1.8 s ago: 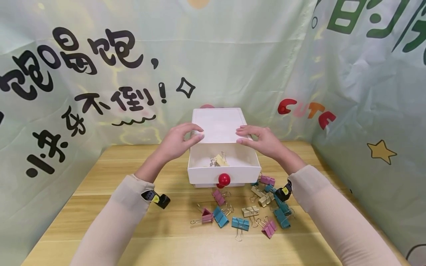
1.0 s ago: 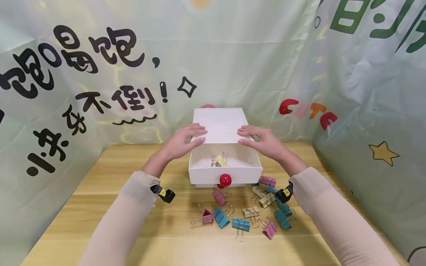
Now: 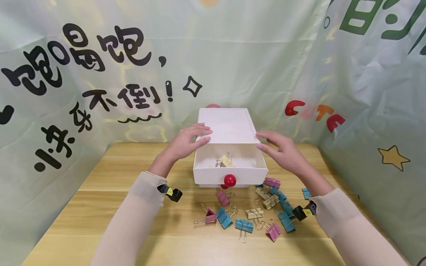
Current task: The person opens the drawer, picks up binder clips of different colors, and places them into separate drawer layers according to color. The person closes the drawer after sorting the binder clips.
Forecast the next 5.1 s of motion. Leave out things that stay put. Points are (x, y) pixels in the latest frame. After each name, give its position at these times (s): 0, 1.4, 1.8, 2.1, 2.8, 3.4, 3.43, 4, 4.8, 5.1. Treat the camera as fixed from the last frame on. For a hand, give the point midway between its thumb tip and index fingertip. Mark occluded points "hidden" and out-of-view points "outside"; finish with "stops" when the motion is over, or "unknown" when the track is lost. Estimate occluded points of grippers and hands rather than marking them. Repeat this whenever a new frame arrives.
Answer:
right hand: (260, 141) (269, 190) (266, 195) (265, 196) (266, 196) (264, 199) (264, 198) (273, 200) (274, 202) (274, 198)

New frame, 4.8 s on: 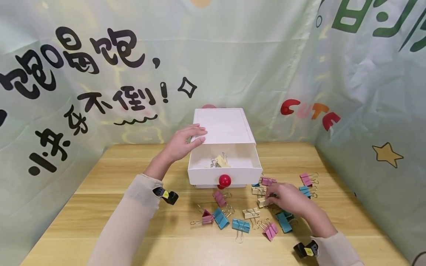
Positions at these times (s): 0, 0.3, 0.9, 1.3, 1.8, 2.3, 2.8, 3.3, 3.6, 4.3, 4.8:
yellow binder clip: (264, 202) (264, 202) (271, 211) (267, 200) (271, 195) (278, 180) (268, 159) (244, 159) (240, 163) stops
right hand: (270, 201) (269, 197) (273, 197) (273, 191) (276, 186) (284, 170) (275, 148) (251, 147) (244, 153) (250, 152) (261, 155)

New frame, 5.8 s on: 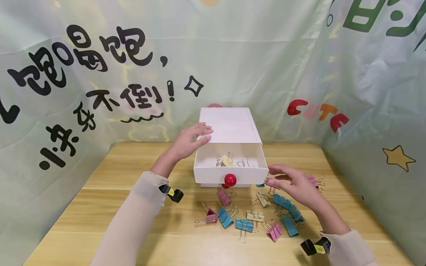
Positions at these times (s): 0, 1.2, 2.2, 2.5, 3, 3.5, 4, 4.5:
yellow binder clip: (263, 199) (263, 199) (263, 200) (262, 200) (263, 202) (263, 201) (268, 195) (277, 178)
right hand: (272, 176) (268, 193) (265, 199) (265, 199) (265, 202) (265, 201) (270, 193) (280, 179)

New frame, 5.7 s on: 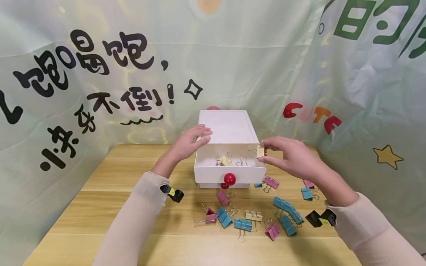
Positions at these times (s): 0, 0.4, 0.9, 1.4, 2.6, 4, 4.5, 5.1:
yellow binder clip: (260, 151) (254, 152) (252, 155) (250, 159) stops
right hand: (265, 154) (258, 154) (255, 157) (254, 159) (268, 164) (268, 200) (261, 218) (258, 224)

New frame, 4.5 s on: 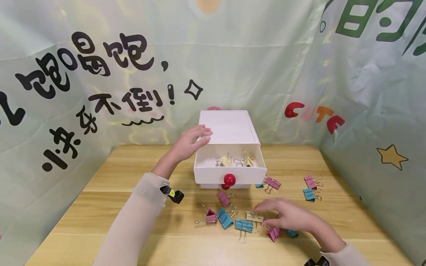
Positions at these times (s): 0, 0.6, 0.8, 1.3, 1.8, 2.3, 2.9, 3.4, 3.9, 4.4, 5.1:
yellow binder clip: (254, 216) (257, 219) (258, 220) (257, 219) (258, 220) (256, 218) (254, 213) (259, 214) (263, 211) (262, 206) (257, 193)
right hand: (261, 219) (259, 225) (258, 224) (256, 223) (259, 223) (258, 220) (256, 214) (261, 217) (265, 215) (266, 210) (261, 196)

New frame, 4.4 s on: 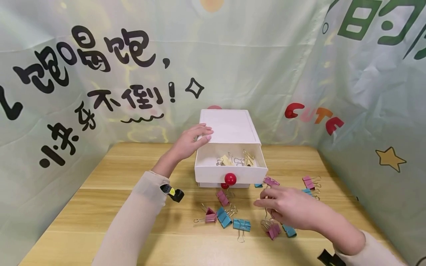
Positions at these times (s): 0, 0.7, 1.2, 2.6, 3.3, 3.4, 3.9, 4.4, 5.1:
yellow binder clip: (264, 205) (260, 192) (258, 173) (249, 162) (247, 161) stops
right hand: (267, 210) (264, 195) (262, 176) (252, 160) (250, 161) (254, 160) (254, 159) (270, 155) (287, 165)

